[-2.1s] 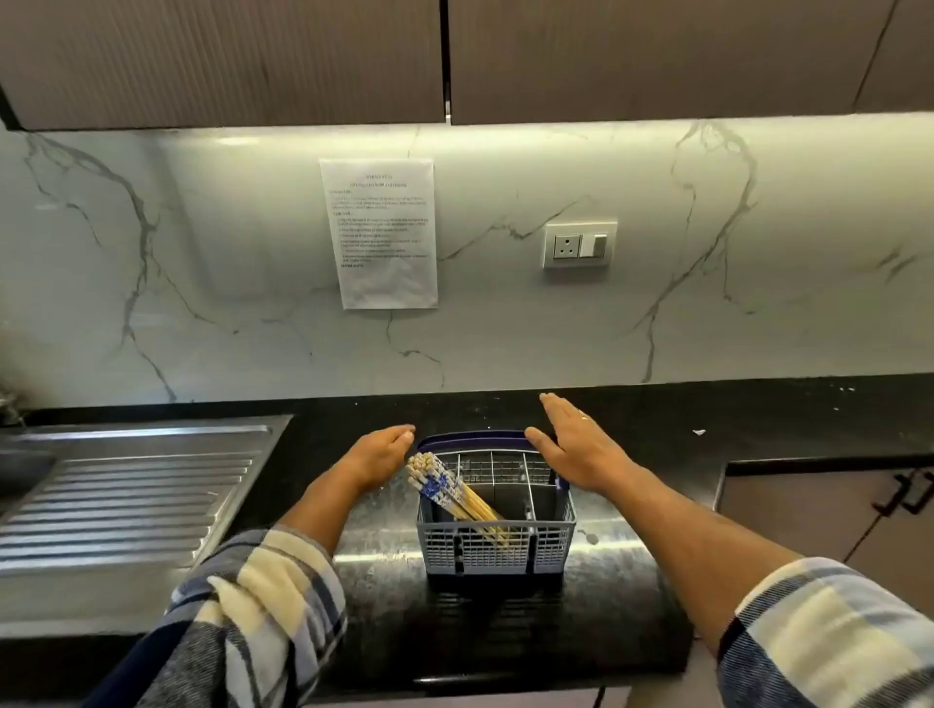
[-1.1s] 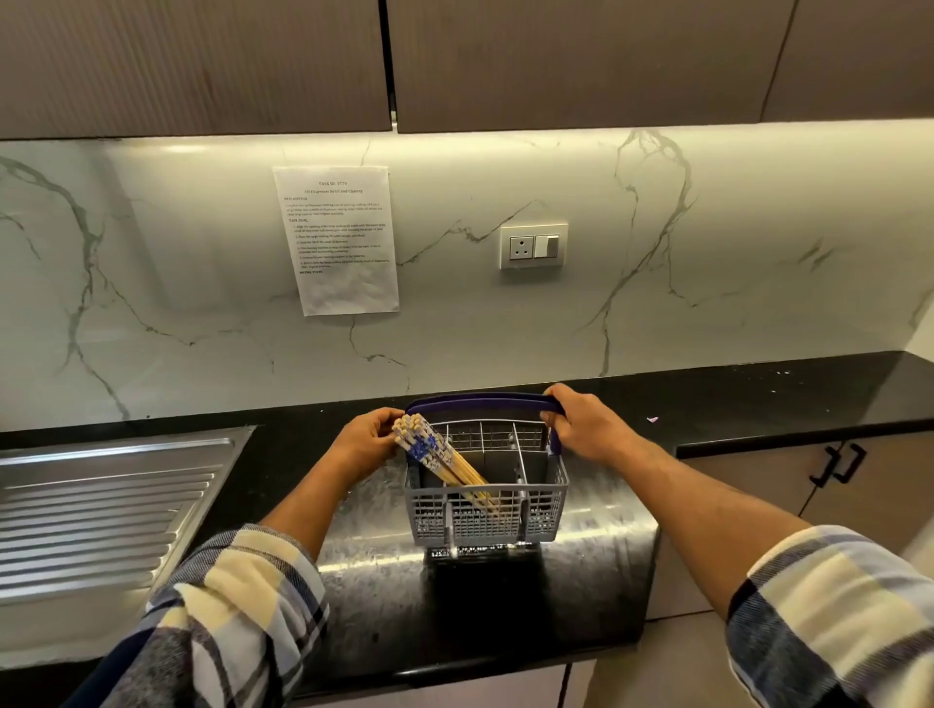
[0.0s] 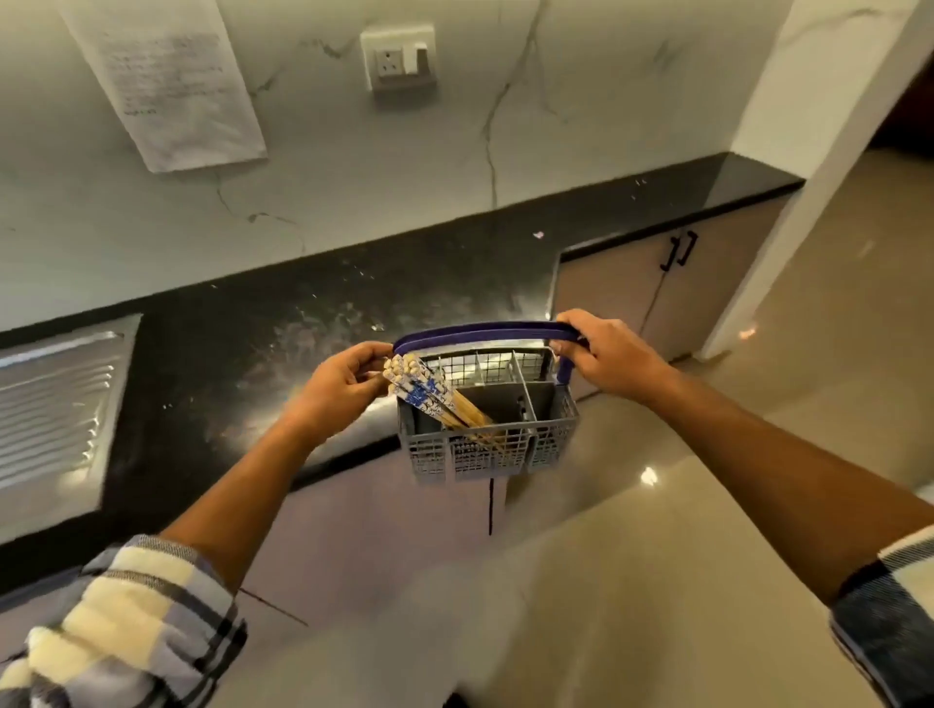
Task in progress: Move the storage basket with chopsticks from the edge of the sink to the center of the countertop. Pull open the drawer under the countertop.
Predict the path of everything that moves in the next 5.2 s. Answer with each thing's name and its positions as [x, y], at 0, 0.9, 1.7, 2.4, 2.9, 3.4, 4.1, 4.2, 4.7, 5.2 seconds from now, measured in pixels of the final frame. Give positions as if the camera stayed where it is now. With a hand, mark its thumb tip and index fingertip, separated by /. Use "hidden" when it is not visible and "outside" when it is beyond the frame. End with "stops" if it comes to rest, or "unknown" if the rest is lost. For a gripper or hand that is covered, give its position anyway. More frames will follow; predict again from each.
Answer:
gray cutlery basket with purple handle: [486, 412] outside hidden hidden hidden hidden hidden hidden hidden hidden
left hand: [395, 383]/[409, 363] outside unknown
right hand: [564, 352]/[556, 341] outside unknown

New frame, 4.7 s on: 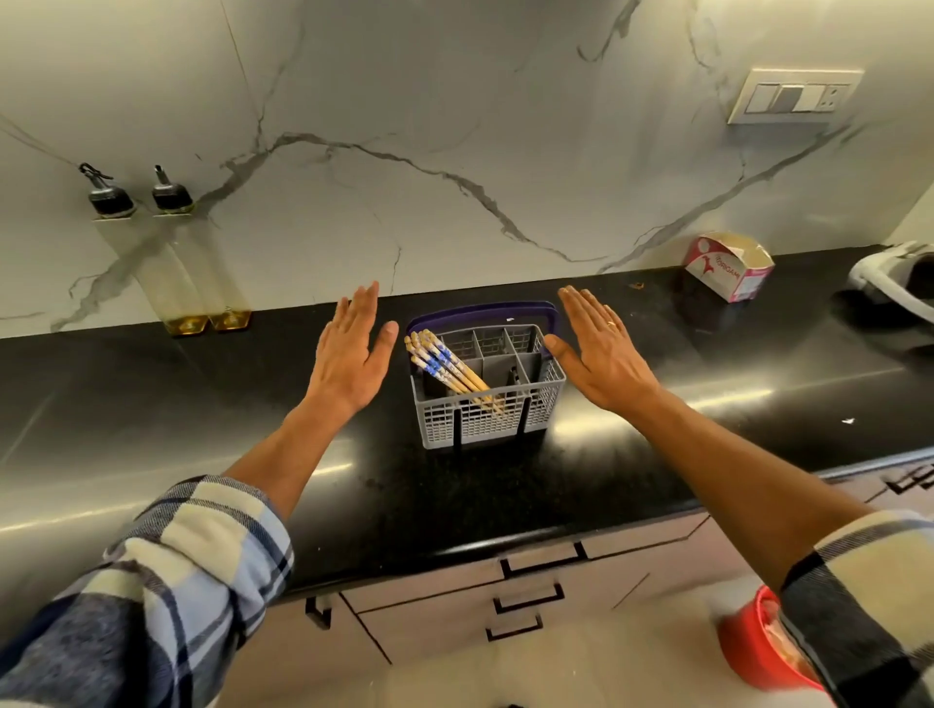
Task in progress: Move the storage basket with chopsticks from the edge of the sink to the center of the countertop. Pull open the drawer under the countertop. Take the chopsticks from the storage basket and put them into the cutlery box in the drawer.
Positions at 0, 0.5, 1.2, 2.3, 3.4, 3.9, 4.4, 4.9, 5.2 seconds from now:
kitchen drawer with black handle: [541, 559] [541, 559] [541, 559] [541, 571] [594, 663] outside [557, 582] stops
left hand: [389, 324]/[370, 282] [413, 428]/[383, 383] [567, 629]/[535, 567] [549, 624]/[524, 565] outside outside outside [444, 375]/[402, 333] [425, 345]/[401, 309]
right hand: [550, 338]/[565, 292] [590, 435]/[599, 384] [619, 619]/[614, 562] [554, 617]/[557, 560] outside outside outside [509, 389]/[499, 351] [459, 359]/[458, 331]

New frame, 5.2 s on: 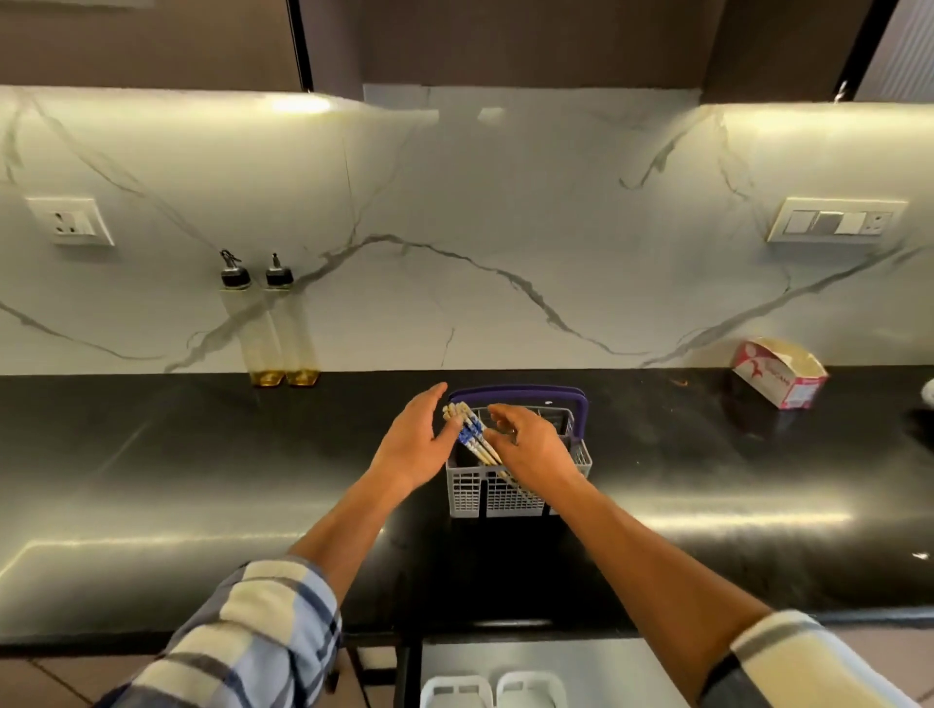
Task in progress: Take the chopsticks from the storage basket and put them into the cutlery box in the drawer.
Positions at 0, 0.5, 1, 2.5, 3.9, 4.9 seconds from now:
bunch of blue-patterned wooden chopsticks: hidden hidden hidden [484, 440] [507, 395] [547, 459]
left hand: [458, 416]/[442, 383] [449, 405]/[452, 393] [449, 405]/[456, 395] [446, 409]/[451, 399] [478, 388]/[472, 361] [561, 548]/[566, 535]
right hand: [487, 432]/[489, 407] [479, 437]/[480, 422] [484, 427]/[485, 428] [482, 445]/[484, 440] [489, 368]/[493, 371] [537, 404]/[527, 406]

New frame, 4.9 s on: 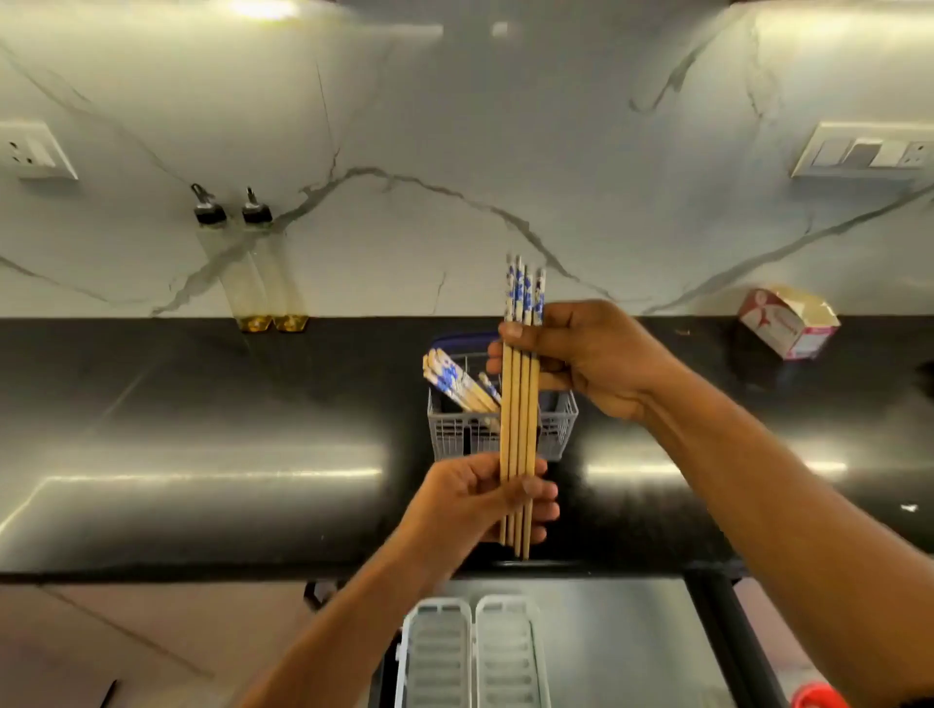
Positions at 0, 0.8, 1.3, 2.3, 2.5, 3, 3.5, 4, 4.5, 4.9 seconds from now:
bunch of blue-patterned wooden chopsticks: [520, 406] [505, 702] [499, 705] outside outside outside outside outside [485, 691] [485, 691]
left hand: [529, 497]/[537, 484] outside outside outside outside outside outside outside [494, 544]/[494, 519] [436, 351]/[418, 327]
right hand: [509, 348]/[501, 350] [491, 655]/[491, 658] [495, 651]/[491, 653] [480, 679]/[488, 676] [475, 682]/[485, 681] [488, 697]/[482, 691] [489, 693]/[497, 688] [507, 697]/[510, 692] [517, 496]/[512, 487] [481, 381]/[487, 354]

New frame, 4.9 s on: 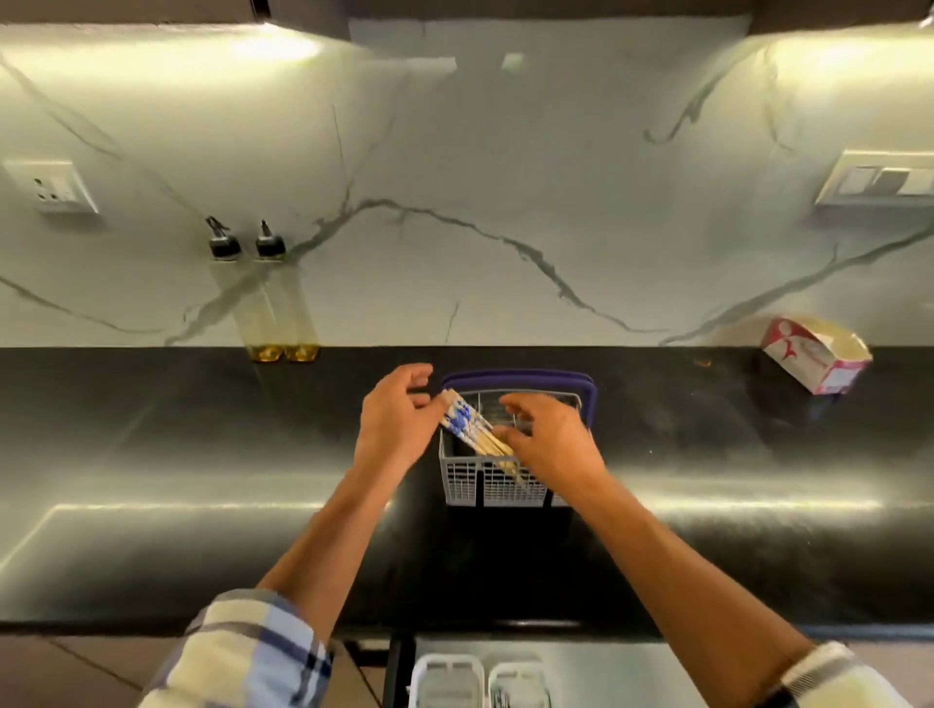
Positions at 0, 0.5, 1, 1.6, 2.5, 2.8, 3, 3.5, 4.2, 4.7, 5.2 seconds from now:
bunch of blue-patterned wooden chopsticks: hidden hidden hidden [492, 416] [503, 385] [521, 336] [537, 387] [555, 705] outside outside outside
left hand: [449, 397]/[431, 371] [455, 417]/[453, 407] [456, 412]/[456, 402] [457, 409]/[458, 402] [440, 382]/[437, 384] [470, 349]/[458, 320] [537, 415]/[543, 398] outside outside outside outside
right hand: [496, 429]/[502, 398] [478, 429]/[471, 407] [476, 423]/[472, 415] [481, 407]/[479, 407] [484, 361]/[494, 367] [516, 296]/[511, 297] [528, 320]/[521, 322] [539, 621]/[532, 620] [520, 704]/[518, 706] outside outside

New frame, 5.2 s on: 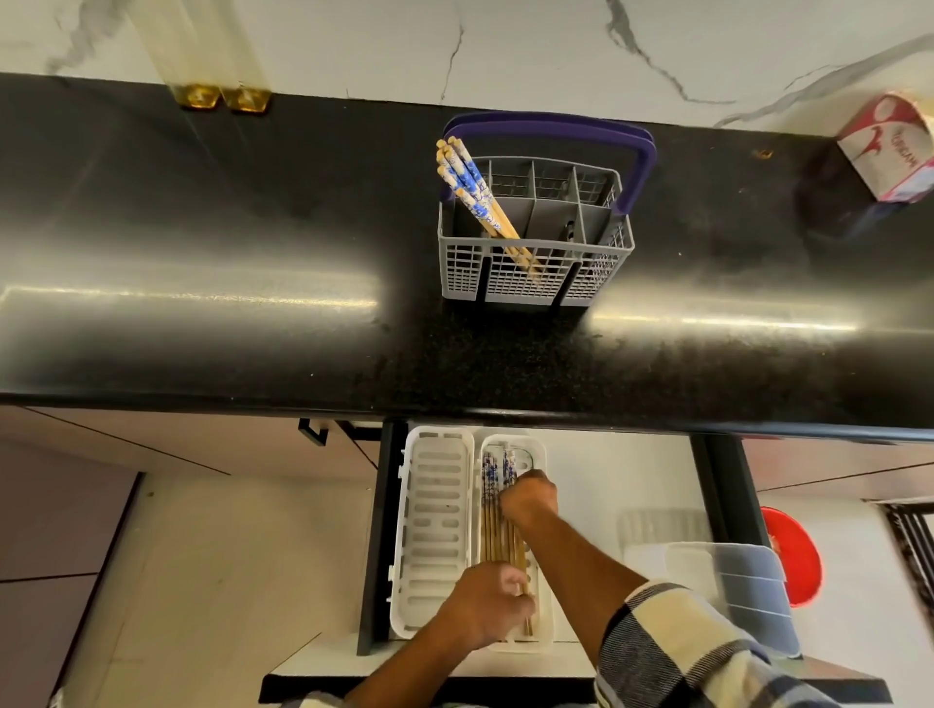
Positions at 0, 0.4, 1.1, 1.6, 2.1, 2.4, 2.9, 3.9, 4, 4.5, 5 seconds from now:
bunch of blue-patterned wooden chopsticks: [515, 537] [507, 533] [504, 535] [508, 535] [514, 533] [540, 544] hidden hidden hidden hidden hidden
bunch of blue-patterned wooden chopsticks: hidden hidden hidden hidden hidden hidden hidden [505, 200] [505, 200] [515, 200] [545, 80]
bunch of blue-patterned wooden chopsticks: hidden hidden hidden hidden hidden hidden hidden [484, 207] [484, 208] [491, 204] [475, 84]
left hand: [537, 602]/[530, 579] [536, 604]/[538, 549] [522, 614]/[539, 560] [530, 605]/[534, 562] [550, 587]/[544, 547] [507, 334]/[500, 290] [468, 179]/[431, 166] [467, 162]/[464, 160] [469, 168]/[464, 162] [471, 158]/[468, 167] outside
right hand: [514, 494]/[524, 486] [514, 494]/[522, 488] [517, 493]/[513, 498] [518, 496]/[516, 492] [521, 476]/[516, 473] [565, 330]/[554, 317] [493, 179]/[485, 160] [489, 183]/[484, 179] [489, 187]/[485, 183] [502, 181]/[497, 179] [539, 41]/[534, 33]

